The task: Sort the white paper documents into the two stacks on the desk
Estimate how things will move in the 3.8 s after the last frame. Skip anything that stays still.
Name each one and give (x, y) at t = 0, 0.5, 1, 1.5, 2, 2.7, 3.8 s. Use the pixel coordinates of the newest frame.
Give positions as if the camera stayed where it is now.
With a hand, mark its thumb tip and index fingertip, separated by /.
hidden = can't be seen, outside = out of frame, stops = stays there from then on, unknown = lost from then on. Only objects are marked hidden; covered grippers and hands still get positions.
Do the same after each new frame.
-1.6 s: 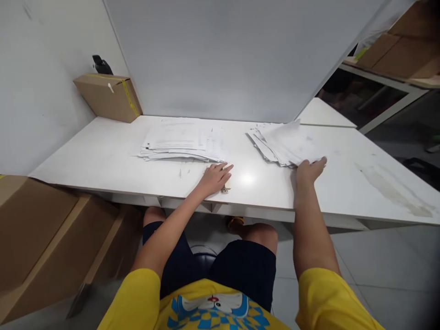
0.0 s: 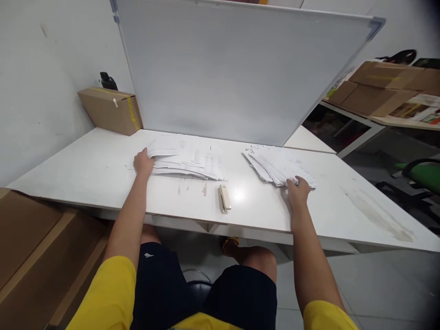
pair of white printed sheets: (162, 148) (142, 155) (137, 217) (185, 239) (190, 234) (176, 190) (238, 268)
left hand: (154, 157)/(146, 147) (125, 167)/(117, 159) (130, 234)/(127, 230) (148, 253)/(164, 233) (159, 235)/(168, 220) (157, 199)/(139, 183) (212, 248)/(207, 226)
right hand: (288, 180)/(292, 177) (299, 184)/(301, 177) (192, 240)/(186, 230) (205, 232)/(199, 230) (223, 229)/(210, 226) (205, 202)/(202, 194) (268, 274)/(261, 259)

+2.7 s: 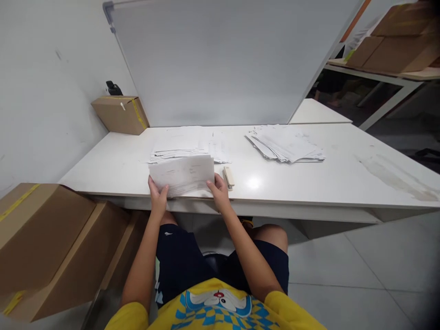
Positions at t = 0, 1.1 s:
pair of white printed sheets: (182, 174) (243, 234)
left hand: (167, 184)/(151, 172) (219, 220)/(214, 203)
right hand: (207, 180)/(204, 174) (271, 236)/(265, 226)

